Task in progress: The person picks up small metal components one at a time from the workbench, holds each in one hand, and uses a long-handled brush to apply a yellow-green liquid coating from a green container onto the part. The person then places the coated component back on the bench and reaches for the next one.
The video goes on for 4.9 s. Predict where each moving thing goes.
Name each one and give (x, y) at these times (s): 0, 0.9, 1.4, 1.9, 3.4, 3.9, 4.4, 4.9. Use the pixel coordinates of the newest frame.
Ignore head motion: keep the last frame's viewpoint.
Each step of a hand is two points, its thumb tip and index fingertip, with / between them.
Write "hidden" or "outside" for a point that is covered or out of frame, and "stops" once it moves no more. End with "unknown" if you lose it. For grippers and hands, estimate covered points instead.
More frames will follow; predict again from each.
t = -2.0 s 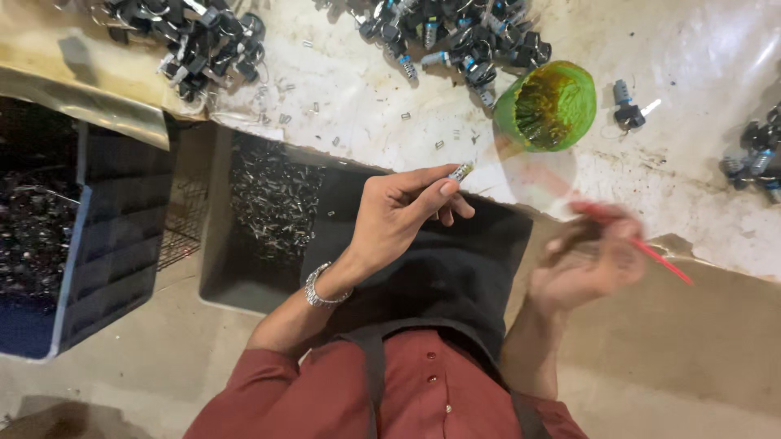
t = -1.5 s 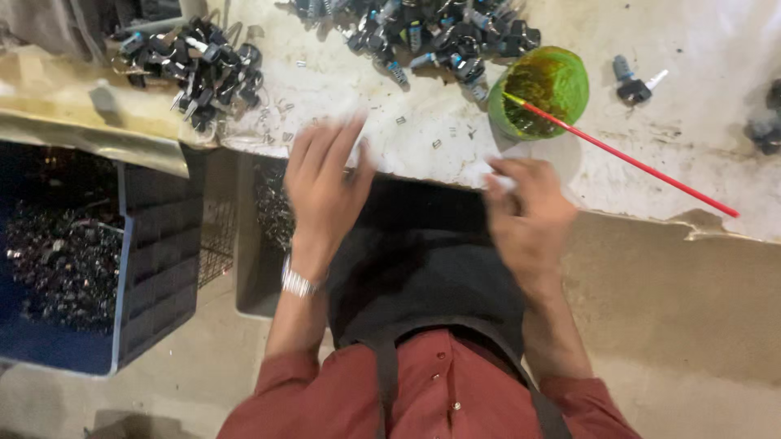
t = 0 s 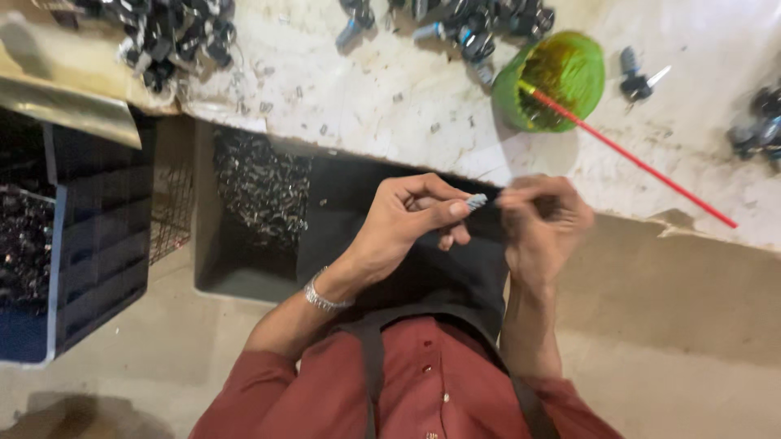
red long-handled brush: (627, 155) (595, 192) (613, 156) (620, 155) (620, 155) (611, 180) (584, 205) (611, 152)
lock cylinder with black key: (469, 204) (451, 170) (286, 185) hidden hidden hidden hidden hidden
lock cylinder with black key: (355, 23) (355, 23) (355, 23) (355, 23) (464, 206) (444, 163) (452, 169) hidden
left hand: (455, 207)/(461, 206) (435, 160)/(446, 170) (280, 175)/(279, 170) (333, 67)/(320, 51) (461, 213)/(451, 194) (442, 168)/(435, 143) (459, 177)/(451, 148) (412, 124)/(404, 89)
right hand: (528, 183)/(534, 190) (640, 220)/(615, 205) (601, 158)/(595, 155) (476, 155)/(487, 133) (526, 187)/(530, 194) (671, 201)/(629, 189) (626, 226)/(607, 208) (516, 169)/(534, 156)

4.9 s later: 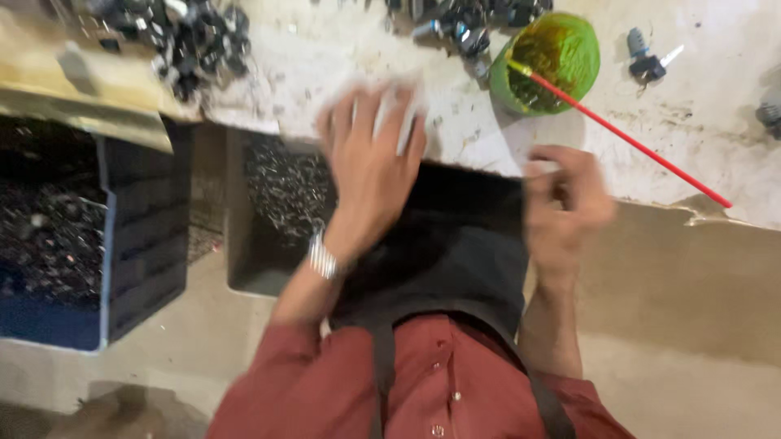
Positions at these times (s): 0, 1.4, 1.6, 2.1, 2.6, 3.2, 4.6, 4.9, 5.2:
red long-handled brush: (617, 132) (617, 132) (617, 132) (618, 139) (589, 186) (637, 182) (610, 135) stops
lock cylinder with black key: hidden (465, 199) (477, 214) (467, 179) (456, 159) (435, 169) hidden hidden hidden
lock cylinder with black key: hidden hidden hidden hidden hidden hidden (426, 175) (468, 198) (474, 201)
left hand: (418, 120)/(407, 87) (454, 190)/(459, 180) (461, 205)/(460, 193) (468, 193)/(467, 169) (456, 174)/(448, 144) (436, 172)/(425, 148) (425, 188)/(432, 158) (452, 194)/(478, 194) (456, 191)/(482, 199)
right hand: (524, 159)/(542, 144) (486, 197)/(498, 193) (484, 214)/(496, 187) (636, 138)/(619, 130) (643, 205)/(618, 192) (680, 216)/(669, 198) (493, 194)/(491, 187) (491, 191)/(501, 184) (495, 194)/(508, 190)

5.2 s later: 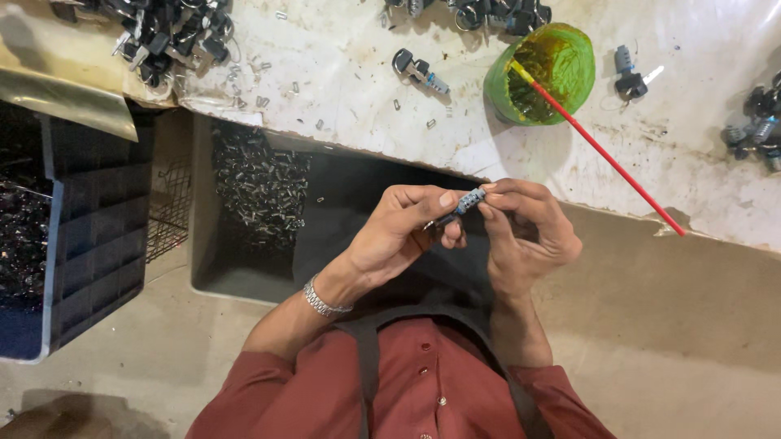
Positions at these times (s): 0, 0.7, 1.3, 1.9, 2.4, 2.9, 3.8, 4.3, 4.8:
red long-handled brush: (597, 148) (598, 166) (561, 199) (610, 163) (602, 151) (602, 151) (616, 174) (573, 197) (570, 205)
lock cylinder with black key: (463, 205) (439, 187) (443, 165) (325, 188) hidden hidden hidden hidden hidden
lock cylinder with black key: (420, 71) (420, 71) (420, 71) (420, 71) (420, 71) (463, 195) (434, 163) (445, 165) (438, 165)
left hand: (446, 194)/(471, 204) (428, 180)/(445, 180) (428, 154)/(447, 170) (319, 177)/(328, 182) (414, 83)/(427, 47) (464, 209)/(460, 182) (440, 177)/(431, 146) (451, 176)/(442, 149) (444, 176)/(433, 150)
right hand: (484, 199)/(497, 196) (630, 186)/(602, 172) (612, 223)/(589, 212) (641, 175)/(615, 172) (443, 152)/(463, 108) (485, 190)/(491, 186) (674, 205)/(629, 192) (628, 227)/(604, 211) (612, 231)/(588, 217)

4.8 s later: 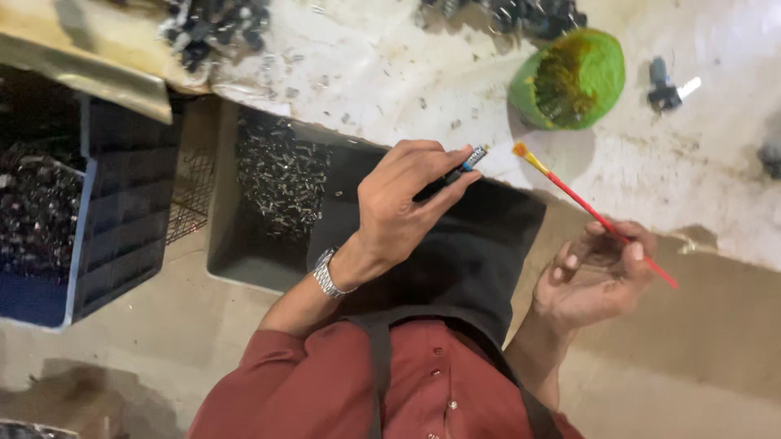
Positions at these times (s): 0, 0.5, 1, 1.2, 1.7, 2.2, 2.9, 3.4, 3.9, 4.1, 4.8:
red long-handled brush: (596, 216) (650, 169) (641, 156) (641, 156) (641, 156) (641, 156) (641, 156) (641, 156) (641, 156) (635, 167) (617, 198)
lock cylinder with black key: (464, 166) (337, 156) hidden hidden hidden hidden hidden hidden hidden hidden hidden
lock cylinder with black key: hidden hidden hidden hidden hidden hidden (421, 201) (473, 221) (487, 227) (488, 230) (455, 181)
left hand: (469, 177)/(460, 150) (362, 168)/(346, 140) outside (430, 43)/outside (519, 1)/outside unknown
right hand: (637, 245)/(612, 230) (655, 187)/(639, 169) (493, 175)/(497, 160) (466, 155)/(478, 115) (502, 189)/(511, 183) (529, 193)/(531, 183) (512, 184)/(505, 180) (488, 216)/(497, 216) (494, 231)/(508, 232) (495, 233)/(514, 234) (671, 249)/(634, 224)

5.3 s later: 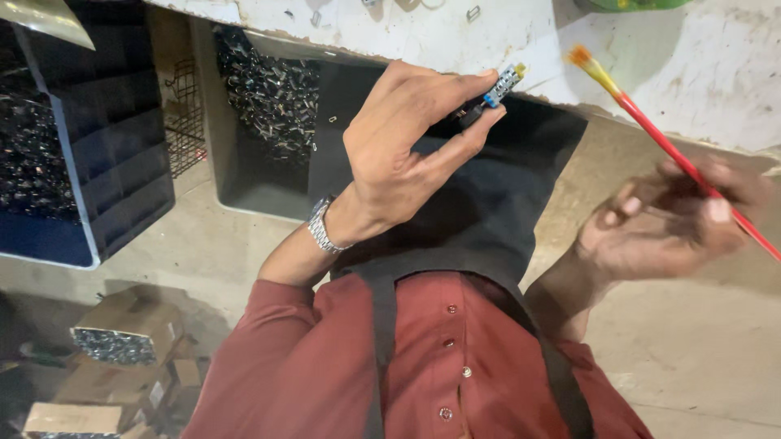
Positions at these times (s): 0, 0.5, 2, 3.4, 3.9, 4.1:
red long-handled brush: (679, 157) (727, 52) (759, 22) (759, 22) (747, 57) (655, 121)
lock cylinder with black key: hidden hidden hidden (497, 127) (458, 54) (489, 57)
left hand: (490, 114)/(482, 75) (349, 84)/(318, 48) outside (492, 142)/(484, 115) (465, 75)/(453, 29) (492, 81)/(481, 36)
right hand: (721, 200)/(700, 179) (718, 114)/(683, 89) (512, 96)/(516, 90) (588, 106)/(613, 104) outside/(762, 87) (722, 160)/(695, 137)

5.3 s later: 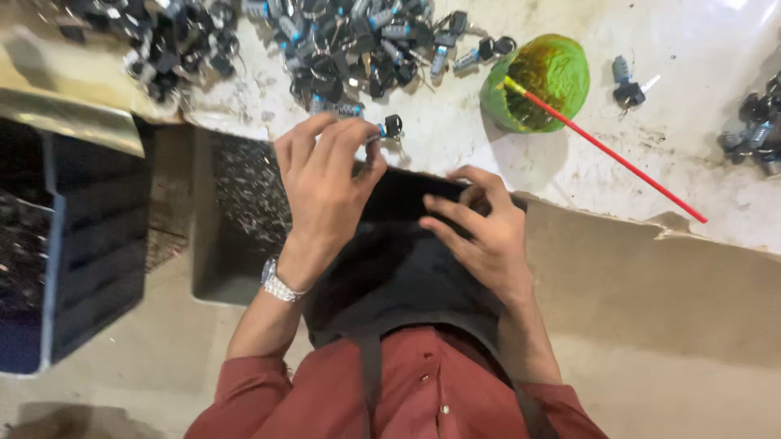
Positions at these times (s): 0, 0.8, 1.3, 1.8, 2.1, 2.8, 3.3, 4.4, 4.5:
lock cylinder with black key: (383, 129) hidden hidden (361, 111) (367, 124) (380, 152) (397, 158) (443, 205) (445, 203)
left hand: (371, 143)/(367, 126) (293, 76)/(292, 45) (336, 41)/(321, 16) (367, 97)/(364, 64) (402, 153)/(423, 126) (390, 165)/(374, 135) (398, 176)/(392, 142) (440, 217)/(436, 191) (439, 216)/(436, 196)
right hand: (430, 212)/(441, 189) (713, 259)/(724, 250) unknown

